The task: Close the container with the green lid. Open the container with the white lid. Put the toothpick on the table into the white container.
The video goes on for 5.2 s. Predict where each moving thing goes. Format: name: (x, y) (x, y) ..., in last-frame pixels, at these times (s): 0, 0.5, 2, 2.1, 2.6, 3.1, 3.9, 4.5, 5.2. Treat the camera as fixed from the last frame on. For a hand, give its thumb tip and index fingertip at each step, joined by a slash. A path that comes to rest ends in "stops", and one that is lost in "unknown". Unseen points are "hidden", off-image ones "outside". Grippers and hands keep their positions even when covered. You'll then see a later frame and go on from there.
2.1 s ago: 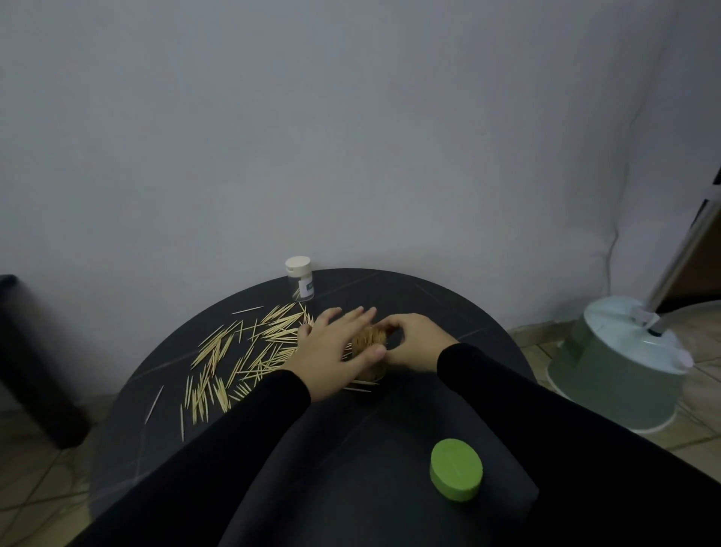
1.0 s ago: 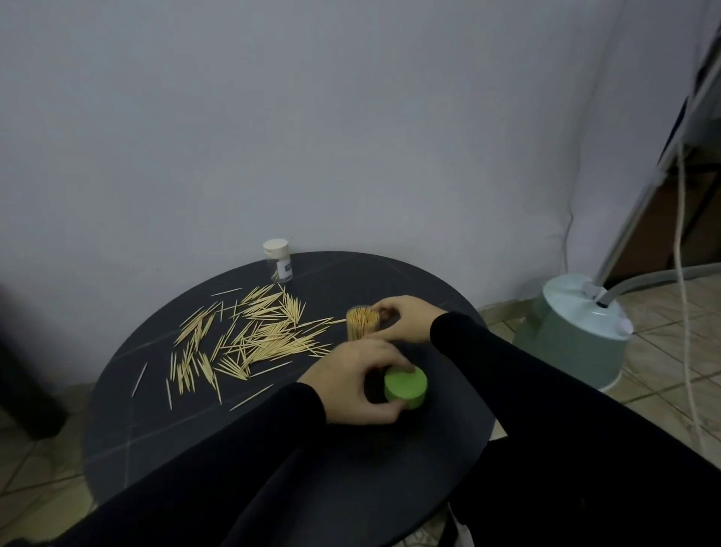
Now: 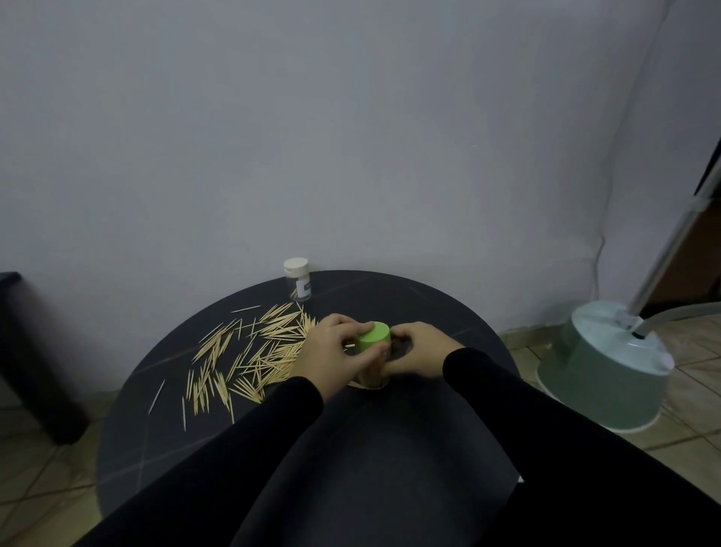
green lid: (373, 336) (375, 338) (332, 263) stops
clear container full of toothpicks: (373, 367) (374, 367) (332, 284) stops
white lid: (296, 266) (296, 266) (299, 255) (309, 257) (334, 289) (336, 322) (390, 383) stops
clear container with white label: (300, 288) (300, 288) (301, 275) (304, 275) (323, 313) (324, 365) (340, 403) stops
left hand: (382, 346)/(374, 320) (384, 354)/(372, 323) (309, 270)/(289, 252) (315, 273)/(299, 250) (338, 313)/(326, 292) (333, 356)/(334, 340) (300, 417)/(304, 384) (290, 373)/(288, 367) (293, 350)/(291, 347)
right hand: (373, 368)/(374, 347) (374, 368)/(373, 347) (326, 270)/(349, 243) (325, 256)/(340, 235) (319, 293)/(325, 273) (329, 329)/(316, 309) (357, 388)/(353, 359) (329, 354)/(329, 354) (315, 352)/(301, 338)

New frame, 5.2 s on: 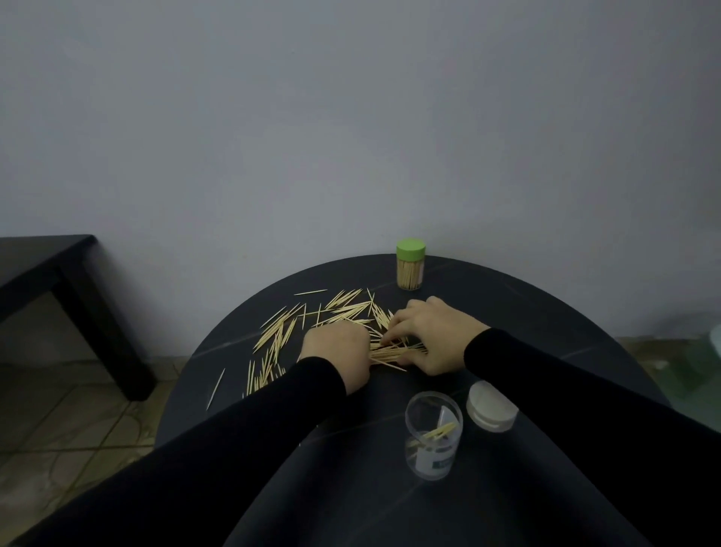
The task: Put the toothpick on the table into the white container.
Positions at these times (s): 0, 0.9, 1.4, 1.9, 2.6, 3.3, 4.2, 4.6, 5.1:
bunch of toothpicks: hidden hidden (404, 332) (414, 325) (439, 388) hidden hidden hidden hidden
bunch of toothpicks: hidden hidden hidden (370, 339) (423, 396) hidden hidden hidden hidden
bunch of toothpicks: hidden hidden hidden hidden hidden hidden hidden (423, 350) (423, 332)
left hand: (366, 351)/(363, 346) (351, 341)/(351, 340) (362, 335)/(354, 334) (379, 341)/(367, 353) (434, 395)/(432, 393) (403, 435)/(399, 425) (378, 353)/(373, 349) (383, 348)/(376, 344) (372, 326)/(373, 329)
right hand: (392, 357)/(374, 336) (392, 351)/(387, 340) (403, 327)/(400, 326) (409, 329)/(409, 327) (434, 391)/(431, 385) (433, 365)/(428, 361) (421, 351)/(416, 342) (439, 346)/(432, 335) (426, 328)/(420, 326)

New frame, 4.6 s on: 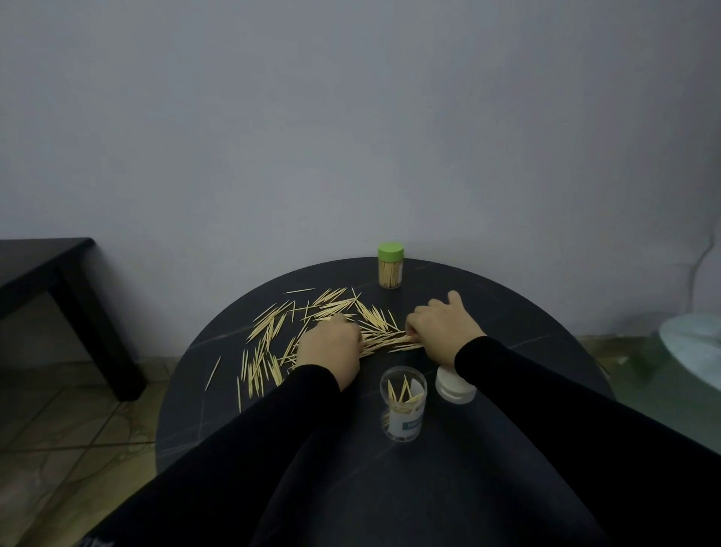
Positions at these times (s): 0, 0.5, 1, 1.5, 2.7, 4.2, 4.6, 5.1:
bunch of toothpicks: (400, 338) (398, 320) (409, 321) (406, 376) hidden hidden hidden hidden
bunch of toothpicks: hidden (353, 314) (395, 337) (396, 378) hidden hidden hidden hidden
bunch of toothpicks: hidden hidden hidden hidden hidden (403, 295) (402, 352) hidden
bunch of toothpicks: hidden hidden hidden hidden hidden (370, 297) (394, 360) hidden
left hand: (364, 336)/(358, 333) (354, 315)/(354, 318) (396, 334)/(406, 334) (394, 377)/(400, 365) (351, 356)/(347, 334) (376, 296)/(377, 298) (395, 350)/(398, 344) (364, 346)/(356, 330)
right hand: (413, 334)/(408, 326) (400, 316)/(396, 315) (407, 324)/(402, 324) (398, 362)/(395, 358) (420, 339)/(406, 325) (399, 296)/(394, 293) (397, 339)/(393, 333) (417, 340)/(408, 329)

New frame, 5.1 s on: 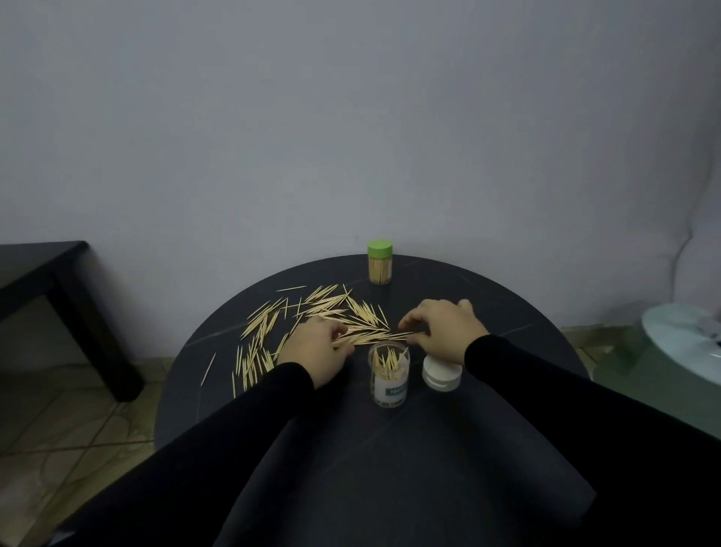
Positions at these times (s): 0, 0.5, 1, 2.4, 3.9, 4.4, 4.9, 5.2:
bunch of toothpicks: hidden hidden hidden hidden (361, 293) (384, 340) hidden hidden
bunch of toothpicks: hidden hidden hidden hidden (394, 299) (388, 330) hidden hidden
left hand: (354, 339)/(347, 324) (359, 332)/(352, 330) (350, 316)/(348, 316) (359, 339)/(357, 329) (360, 296)/(363, 301) (382, 341)/(389, 338) (387, 336)/(393, 322) (419, 350)/(420, 343)
right hand: (405, 332)/(396, 322) (402, 330)/(398, 329) (403, 330)/(405, 318) (415, 331)/(412, 322) (391, 288)/(384, 288) (385, 335)/(382, 334) (391, 381)/(384, 334) (389, 383)/(391, 360)

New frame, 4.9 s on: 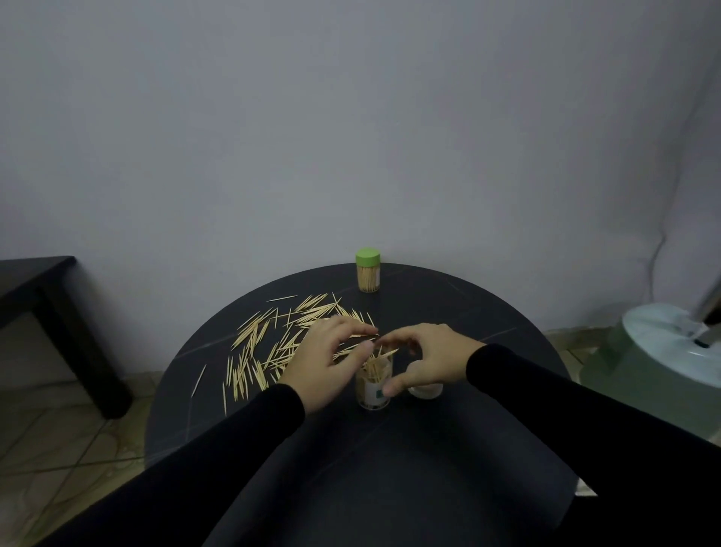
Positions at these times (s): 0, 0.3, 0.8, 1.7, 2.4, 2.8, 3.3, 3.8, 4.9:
bunch of toothpicks: hidden hidden hidden hidden hidden (357, 327) (373, 302) (378, 297) hidden
left hand: (374, 341)/(379, 328) (405, 354)/(406, 347) (370, 360)/(375, 341) (338, 351)/(326, 323) (338, 329)/(335, 327) (333, 334)/(336, 326) (341, 306)/(344, 305) (355, 301)/(358, 295) (362, 334)/(371, 328)
right hand: (379, 385)/(372, 341) (377, 388)/(379, 366) (370, 383)/(373, 358) (371, 326)/(377, 319) (355, 313)/(360, 314) (359, 318)/(364, 321) (371, 307)/(370, 306) (373, 309)/(368, 302) (371, 369)/(365, 345)

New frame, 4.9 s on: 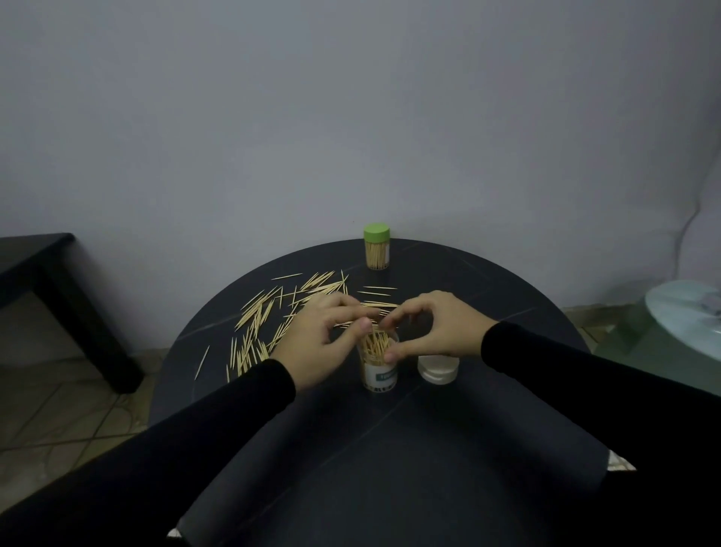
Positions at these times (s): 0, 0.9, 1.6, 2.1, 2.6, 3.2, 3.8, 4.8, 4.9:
bunch of toothpicks: hidden hidden (361, 312) (364, 315) (376, 313) (385, 275) (384, 278) (384, 332) (384, 331)
bunch of toothpicks: hidden hidden hidden hidden hidden (340, 287) (354, 276) (373, 331) (373, 334)
left hand: (372, 317)/(382, 309) (312, 365)/(309, 348) (339, 317)/(348, 288) (344, 314)/(350, 304) (341, 313)/(344, 299) (331, 288)/(334, 289) (351, 277)/(361, 271) (368, 325)/(373, 308) (371, 320)/(374, 297)
right hand: (382, 353)/(375, 327) (384, 330)/(380, 318) (359, 315)/(354, 296) (371, 306)/(366, 302) (384, 305)/(385, 301) (386, 279)/(384, 280) (378, 282)/(370, 275) (387, 328)/(384, 318) (387, 334)/(387, 310)

